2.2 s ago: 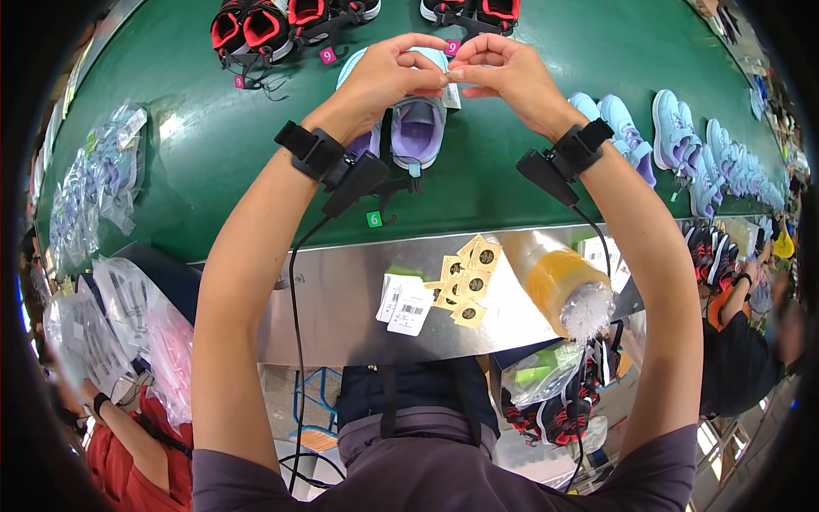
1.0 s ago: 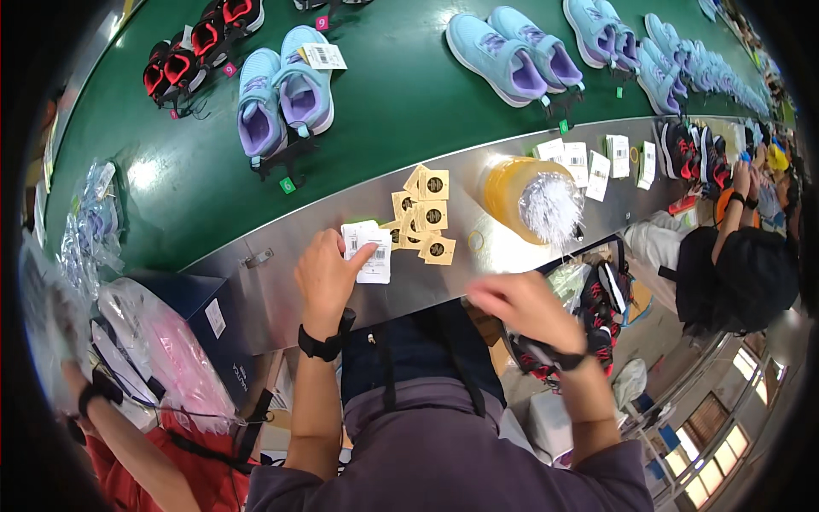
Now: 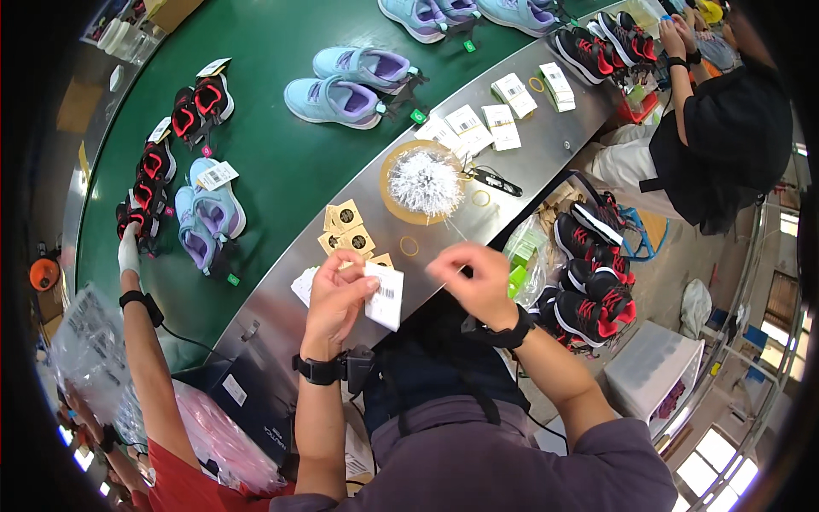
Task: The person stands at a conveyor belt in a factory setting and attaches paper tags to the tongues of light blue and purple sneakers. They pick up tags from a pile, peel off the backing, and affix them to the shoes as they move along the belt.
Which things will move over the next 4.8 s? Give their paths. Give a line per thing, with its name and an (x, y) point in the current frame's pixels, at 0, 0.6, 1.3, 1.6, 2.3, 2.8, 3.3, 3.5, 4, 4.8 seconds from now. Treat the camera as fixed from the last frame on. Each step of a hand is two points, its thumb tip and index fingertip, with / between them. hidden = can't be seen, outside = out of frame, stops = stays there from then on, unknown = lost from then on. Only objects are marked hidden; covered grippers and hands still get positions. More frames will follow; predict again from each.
white barcode tag: (384, 296) (436, 301) (557, 309) (520, 327) (436, 240) (485, 58) (370, 94) hidden hidden hidden
pair of light blue sneakers: (348, 87) (348, 87) (348, 87) (348, 87) (348, 87) (293, 117) (301, 111) (304, 119) (297, 118) (269, 135)
left hand: (373, 279)/(364, 268) (411, 225)/(419, 209) (471, 274)/(454, 252) (463, 293)/(446, 275) (462, 286)/(481, 270) (357, 130)/(342, 115) (303, 91)/(301, 90) (312, 100)/(315, 98) (284, 107)/(281, 98) (262, 101)/(255, 85)
right hand: (434, 268)/(437, 259) (493, 229)/(491, 223) (537, 290)/(544, 278) (508, 292)/(519, 289) (486, 244)/(483, 229) (479, 42)/(474, 37) (369, 75)/(359, 77) (331, 79)/(327, 79) (298, 90)/(297, 74) (264, 97)/(261, 88)

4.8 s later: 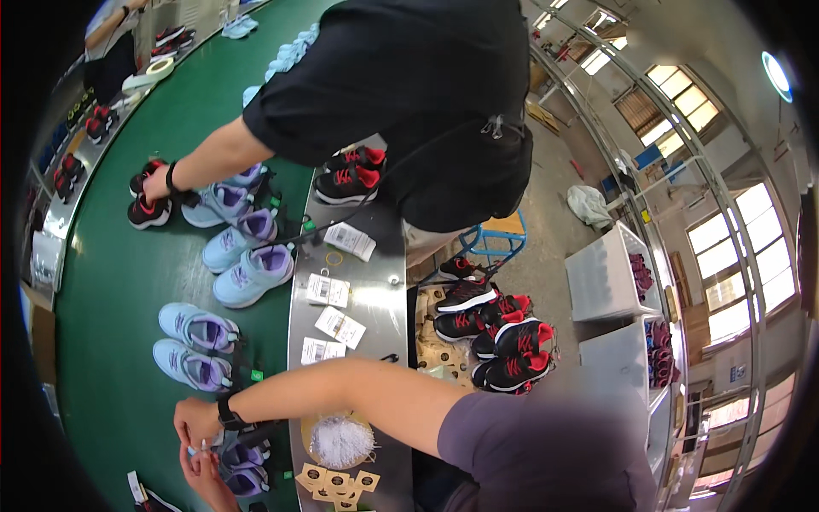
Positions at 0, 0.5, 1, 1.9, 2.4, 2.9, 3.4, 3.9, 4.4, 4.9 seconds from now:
white barcode tag: outside outside outside outside outside outside outside (392, 490) (353, 471) (353, 399)
tan tag with black circle: (367, 481) (367, 481) (367, 481) (367, 481) (372, 476) (377, 470) (384, 463) (377, 472) hidden hidden
left hand: (203, 453)/(184, 439) (208, 447)/(195, 435) (210, 450)/(190, 440) (264, 472)/(266, 468) (348, 511)/outside outside outside/(312, 499) (381, 488)/(375, 484) (355, 468)/(350, 463) (366, 411)/(362, 403)
right hand: (201, 449)/(192, 444) (207, 448)/(200, 438) (210, 457)/(205, 445) (352, 412)/(347, 407) (372, 474)/(362, 468) (365, 477)/(361, 470) (386, 461)/(363, 460) (388, 470)/(366, 474) (343, 425)/(343, 426) (390, 346)/(391, 340)

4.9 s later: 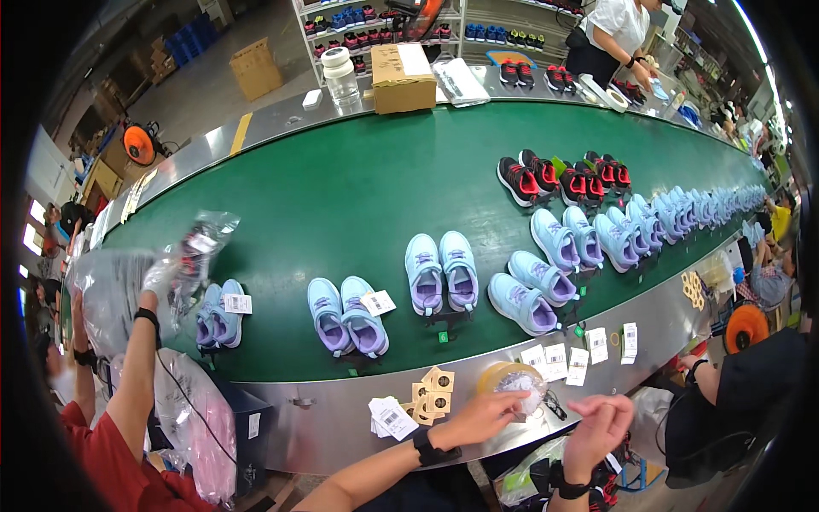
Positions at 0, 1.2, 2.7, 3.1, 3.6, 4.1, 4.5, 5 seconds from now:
white barcode tag: (522, 402) (472, 334) hidden hidden (479, 255) stops
left hand: (511, 415)/(517, 410) (468, 330)/(462, 320) (458, 268)/(458, 269) (465, 260)/(464, 260) (465, 260)/(465, 255) (463, 250)/(461, 243) (468, 253)/(459, 242) (466, 256)/(458, 244)
right hand: (603, 403)/(607, 401) (496, 320)/(497, 320) (473, 261)/(473, 257) (473, 259)/(472, 260) (479, 239)/(478, 237) (475, 244)/(471, 242) (473, 245)/(470, 245) (471, 251)/(475, 246)

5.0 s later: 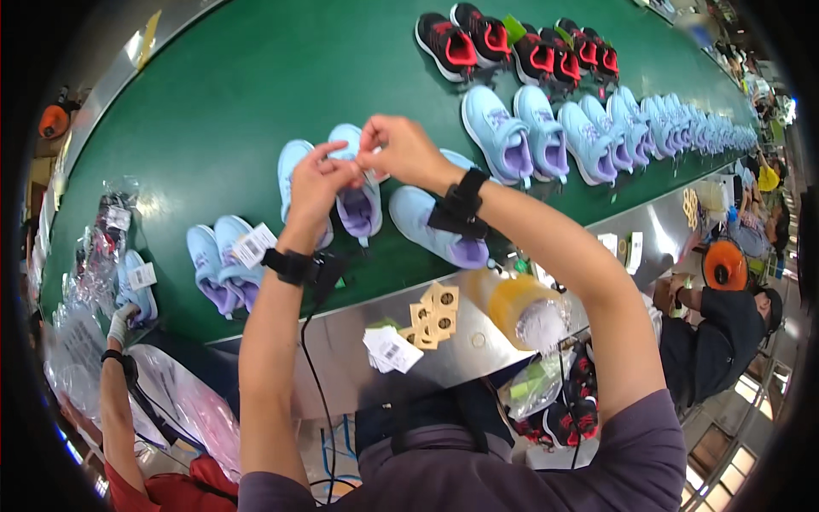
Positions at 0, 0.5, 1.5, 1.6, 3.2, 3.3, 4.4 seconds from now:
white barcode tag: (397, 351) (397, 351) (446, 374) (453, 382) (548, 341) (551, 336) hidden
tan tag with black circle: hidden (447, 327) (471, 364) (473, 365) hidden hidden hidden
pair of light blue sneakers: (442, 215) (442, 215) (442, 215) (442, 215) (442, 215) (442, 215) (416, 207)
left hand: (356, 167)/(348, 145) (371, 275)/(361, 300) (431, 358)/(433, 351) (449, 365)/(451, 358) (549, 350)/(553, 341) (550, 351)/(556, 343) (416, 240)/(411, 232)
right hand: (362, 160)/(368, 151) (618, 349)/(620, 335) (484, 366)/(483, 365) (487, 377)/(485, 376) (569, 344)/(575, 342) (569, 344)/(574, 340) (484, 241)/(482, 236)

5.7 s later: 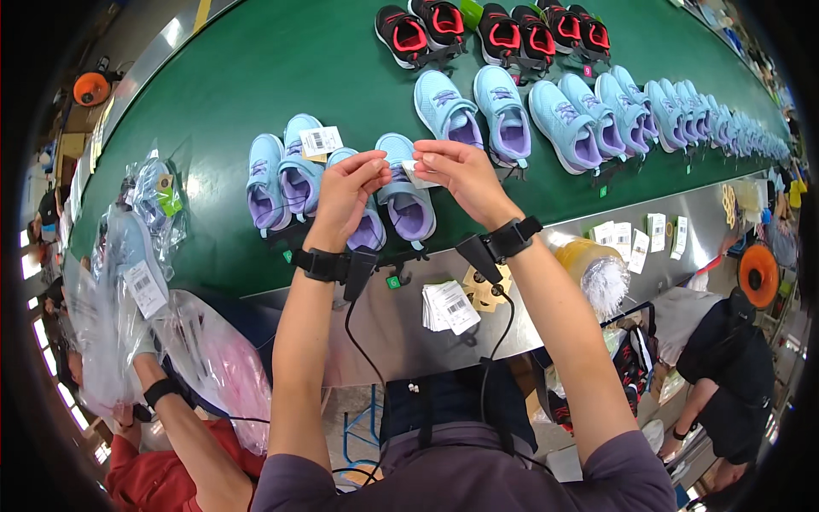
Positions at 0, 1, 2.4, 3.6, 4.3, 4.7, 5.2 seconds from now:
white barcode tag: (421, 173) (421, 178) (375, 180) stops
white barcode tag: (456, 307) (456, 307) (456, 307) (456, 307) (456, 307) (456, 307) (488, 296)
pair of light blue sneakers: (473, 113) (473, 113) (453, 127) (445, 140) (478, 154) stops
left hand: (375, 159)/(384, 154) (417, 174)/(410, 151) (506, 172)/(484, 139) (476, 199)/(429, 161) (685, 385)/(692, 357) (667, 445)/(681, 432) (474, 287)/(458, 290)
right hand: (429, 152)/(418, 145) (427, 160)/(422, 152) (655, 410)/(655, 413) (678, 294)/(686, 285) (675, 413)/(670, 395) (540, 298)/(542, 279) (532, 269)/(540, 263)

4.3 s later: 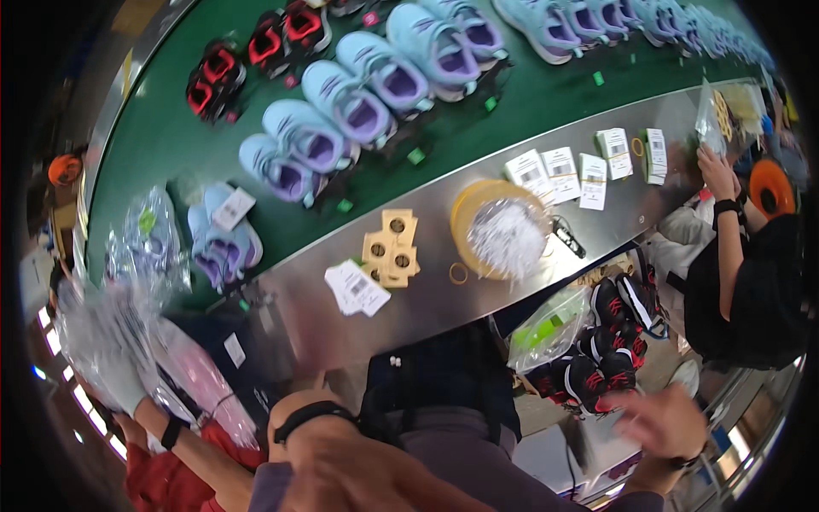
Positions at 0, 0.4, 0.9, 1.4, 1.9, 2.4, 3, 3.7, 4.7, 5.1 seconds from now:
white barcode tag: (362, 289) (362, 289) (376, 284) (397, 302) (428, 312) (463, 278) (551, 252) (400, 254) (340, 222) (307, 151)
tan tag with black circle: hidden hidden (407, 247) (405, 273) (430, 285) hidden hidden (366, 240) (308, 160) (288, 131)
left hand: (419, 468)/(414, 430) outside (355, 279)/(344, 284) (385, 289)/(380, 289) (423, 301)/(420, 276) (453, 282)/(454, 276) (517, 278)/(526, 267) (361, 261)/(351, 232) (334, 242)/(321, 232) (289, 167)/(276, 155)
right hand: (615, 432)/(611, 402) (401, 283)/(398, 263) (407, 248)/(417, 240) (423, 276)/(410, 262) (441, 302)/(446, 285) (522, 269)/(516, 248) (556, 286)/(562, 285) (411, 252)/(430, 253) (341, 219)/(331, 202) (282, 117)/(280, 115)

